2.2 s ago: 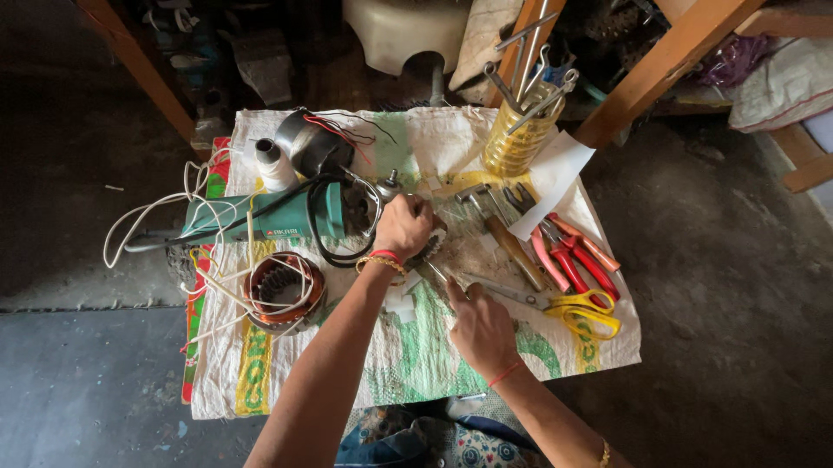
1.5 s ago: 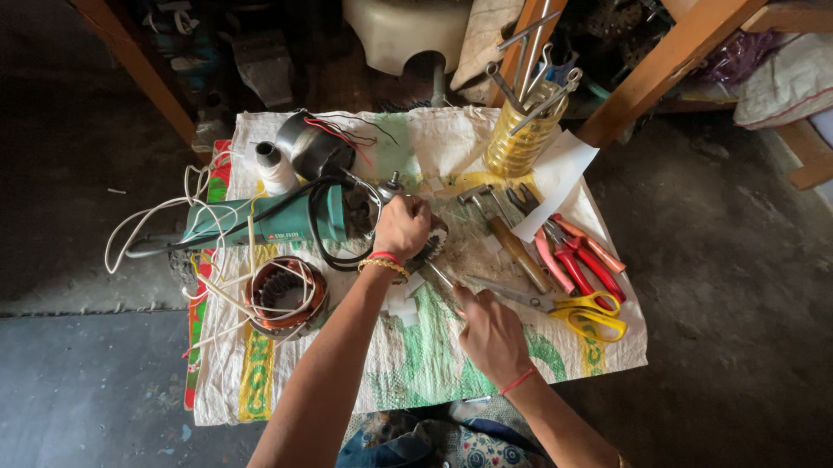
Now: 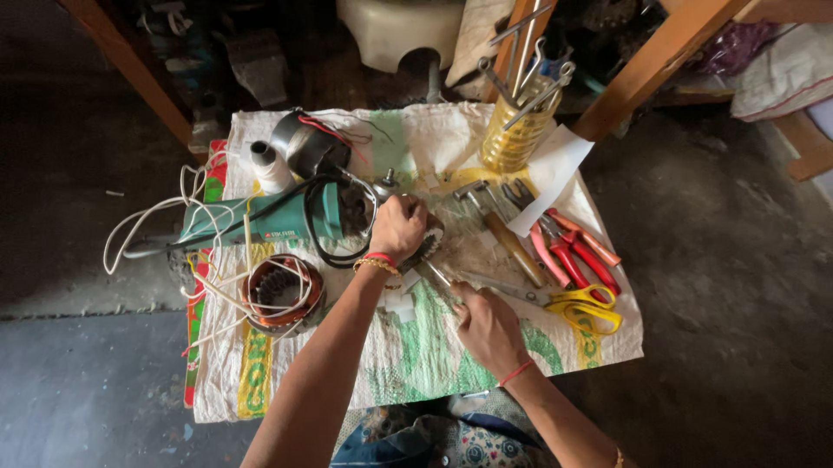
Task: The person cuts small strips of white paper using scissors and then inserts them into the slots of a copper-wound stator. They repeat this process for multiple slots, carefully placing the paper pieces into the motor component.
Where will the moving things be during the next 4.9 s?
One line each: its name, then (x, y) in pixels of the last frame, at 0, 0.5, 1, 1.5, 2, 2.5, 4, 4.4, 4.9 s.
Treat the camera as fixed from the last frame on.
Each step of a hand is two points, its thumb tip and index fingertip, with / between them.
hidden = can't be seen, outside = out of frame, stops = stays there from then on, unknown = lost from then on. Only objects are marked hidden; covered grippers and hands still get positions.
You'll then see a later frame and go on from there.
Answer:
green-handled screwdriver: (458, 291) (457, 284) (459, 281) (456, 286) (454, 289) (497, 283) (495, 252) stops
right hand: (472, 311)/(456, 285) (460, 303)/(457, 270) (464, 297)/(455, 267) (463, 306)/(454, 270) (459, 306)/(451, 273) (508, 296)/(492, 275) (437, 255)/(448, 240) (435, 254)/(451, 246) (436, 257)/(446, 251)

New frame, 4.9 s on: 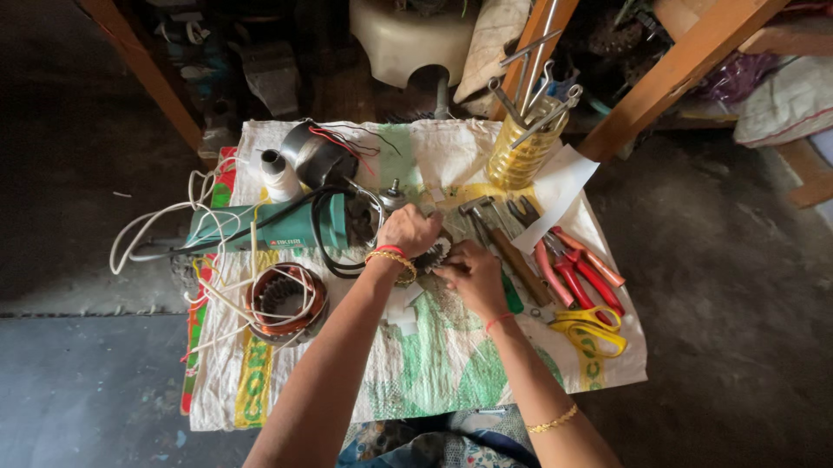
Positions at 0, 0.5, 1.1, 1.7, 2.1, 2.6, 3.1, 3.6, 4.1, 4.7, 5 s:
small brown slotted stator: (431, 250) (427, 246) (430, 246) (428, 242) (429, 245) (430, 253) (428, 251) (412, 262) stops
left hand: (437, 212)/(414, 221) (430, 210)/(416, 222) (434, 207)/(414, 214) (430, 202)/(416, 209) (435, 203)/(429, 209) (422, 205)/(413, 214) (407, 207)/(411, 208) (387, 263)/(376, 238) (365, 329)/(356, 310) (384, 319)/(376, 301) (383, 320)/(376, 296)
right hand: (437, 268)/(446, 262) (436, 261)/(443, 257) (453, 256)/(453, 250) (445, 260)/(451, 251) (463, 252)/(462, 241) (473, 252)/(466, 241) (472, 263)/(469, 237) (472, 247)/(470, 236) (405, 310)/(415, 293) stops

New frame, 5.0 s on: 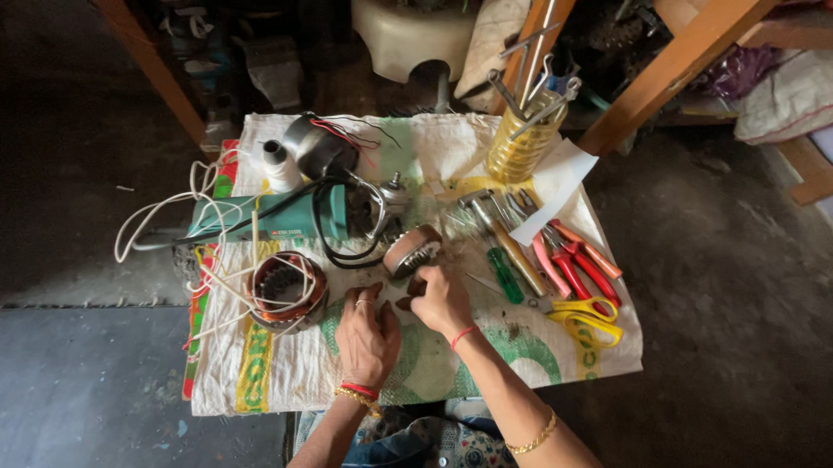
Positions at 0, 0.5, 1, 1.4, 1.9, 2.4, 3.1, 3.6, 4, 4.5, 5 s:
small white paper strip: (401, 304) (444, 296) (465, 282) (463, 280) (468, 285) stops
left hand: (383, 307)/(376, 283) (440, 295)/(438, 292) (456, 289)/(457, 286) (457, 287)/(458, 284) (465, 287)/(460, 280) (457, 294)/(445, 252) (459, 288)/(459, 285) (463, 295)/(459, 294) stops
right hand: (404, 299)/(411, 287) (457, 302)/(456, 293) (467, 291)/(469, 290) (467, 288)/(471, 290) (474, 296)/(466, 289) (466, 290)/(464, 283) (469, 290)/(471, 290) stops

